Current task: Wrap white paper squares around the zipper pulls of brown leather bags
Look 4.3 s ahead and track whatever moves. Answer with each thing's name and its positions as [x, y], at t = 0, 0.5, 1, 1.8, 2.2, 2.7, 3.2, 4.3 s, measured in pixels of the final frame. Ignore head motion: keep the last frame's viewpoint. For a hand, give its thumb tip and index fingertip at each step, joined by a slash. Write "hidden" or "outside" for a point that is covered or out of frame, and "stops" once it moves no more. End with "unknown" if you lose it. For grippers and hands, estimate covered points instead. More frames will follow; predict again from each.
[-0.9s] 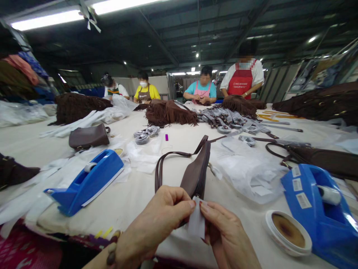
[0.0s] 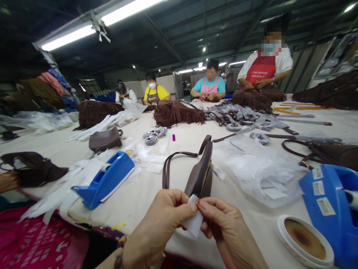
white paper square: [194, 219] [191, 218] [194, 212] [194, 214] [191, 211] [187, 210] [186, 209] [186, 204]
brown leather bag with strap: [200, 173] [202, 173] [201, 170] [199, 171] [196, 170] [192, 168] stops
left hand: [203, 204]/[193, 215] [200, 202]/[195, 217] [203, 205]/[194, 209] [202, 207]/[195, 209] [197, 197]/[193, 207] [192, 204]/[192, 204] [190, 205]/[191, 204] [189, 205]/[193, 214]
right hand: [198, 202]/[195, 209] [196, 206]/[196, 213] [199, 199]/[199, 209] [197, 198]/[198, 208] [207, 208]/[201, 198] [195, 197]/[191, 208] [193, 199]/[195, 206] [200, 195]/[196, 210]

